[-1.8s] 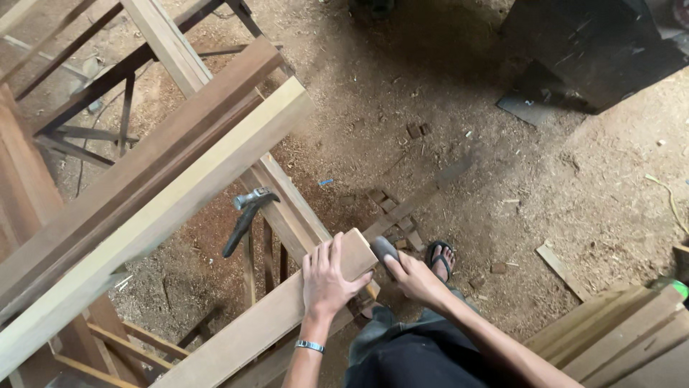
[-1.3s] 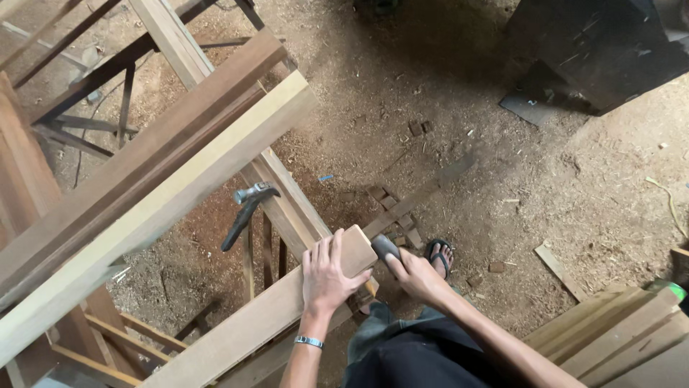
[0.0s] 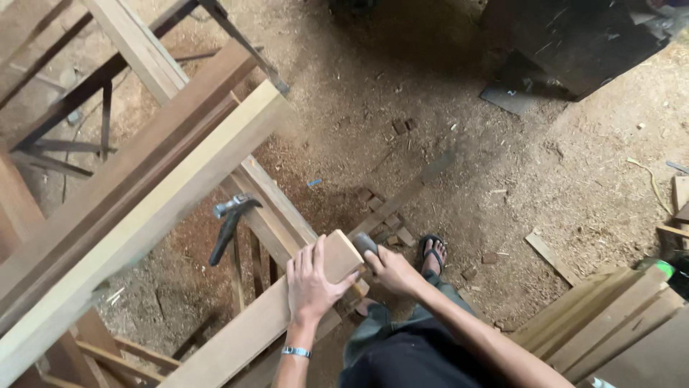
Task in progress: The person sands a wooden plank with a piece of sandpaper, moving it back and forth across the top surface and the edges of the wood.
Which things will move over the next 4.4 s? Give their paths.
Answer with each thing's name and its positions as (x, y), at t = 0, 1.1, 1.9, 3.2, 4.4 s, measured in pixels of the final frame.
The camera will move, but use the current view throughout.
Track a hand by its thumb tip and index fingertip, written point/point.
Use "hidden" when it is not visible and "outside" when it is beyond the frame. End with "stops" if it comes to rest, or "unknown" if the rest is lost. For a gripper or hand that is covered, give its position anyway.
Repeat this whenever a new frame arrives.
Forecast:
dark gray folded sandpaper: (365, 245) (367, 245) (386, 250) (358, 243) (355, 238)
right hand: (372, 258)/(379, 262) (372, 257)/(375, 260) (394, 249)/(393, 267) (362, 249)/(360, 238) (358, 250)/(357, 228)

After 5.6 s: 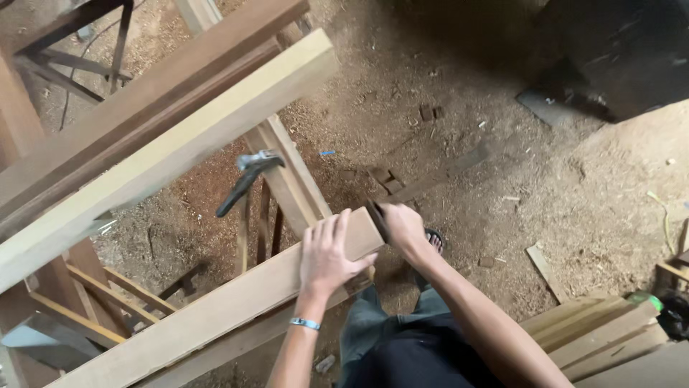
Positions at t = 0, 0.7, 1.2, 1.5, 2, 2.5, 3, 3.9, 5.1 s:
dark gray folded sandpaper: (378, 220) (370, 218) (374, 212) (369, 211) (367, 211) (369, 209) (367, 210) (349, 209) (334, 209)
left hand: (376, 257)/(344, 209) (377, 258)/(347, 211) (373, 259)/(345, 210) (374, 256)/(345, 210) (363, 259)/(342, 206) (374, 254)/(345, 210) (374, 255)/(342, 214) (365, 259)/(339, 217) (364, 265)/(332, 216)
right hand: (379, 218)/(378, 216) (377, 222)/(375, 191) (374, 229)/(366, 208) (376, 212)/(360, 217) (376, 230)/(367, 213) (379, 223)/(376, 236) (372, 207)/(362, 199) (356, 200)/(360, 212) (335, 200)/(344, 207)

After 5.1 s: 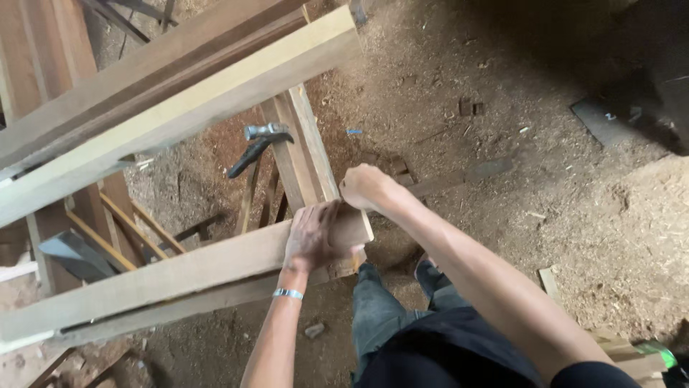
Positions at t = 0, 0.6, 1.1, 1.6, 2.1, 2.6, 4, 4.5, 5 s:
dark gray folded sandpaper: (344, 191) (349, 194) (350, 191) (370, 197) (383, 218) (387, 241) (362, 213) (359, 198) (362, 216)
right hand: (346, 182)/(356, 190) (348, 184)/(362, 192) (345, 178)/(358, 192) (380, 191)/(384, 201) (384, 210)/(384, 213) (390, 226)/(393, 239) (369, 244)/(363, 212) (366, 235)/(366, 206) (367, 245)/(361, 219)

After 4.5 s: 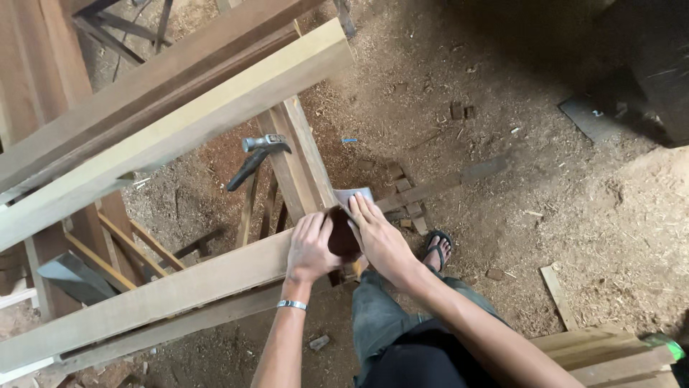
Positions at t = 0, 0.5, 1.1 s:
dark gray folded sandpaper: (353, 202) (357, 219) (368, 221)
left hand: (357, 250)/(332, 212) (355, 251)/(334, 207) (343, 251)/(337, 206)
right hand: (361, 237)/(360, 208) (362, 247)/(355, 222) (373, 254)/(367, 227)

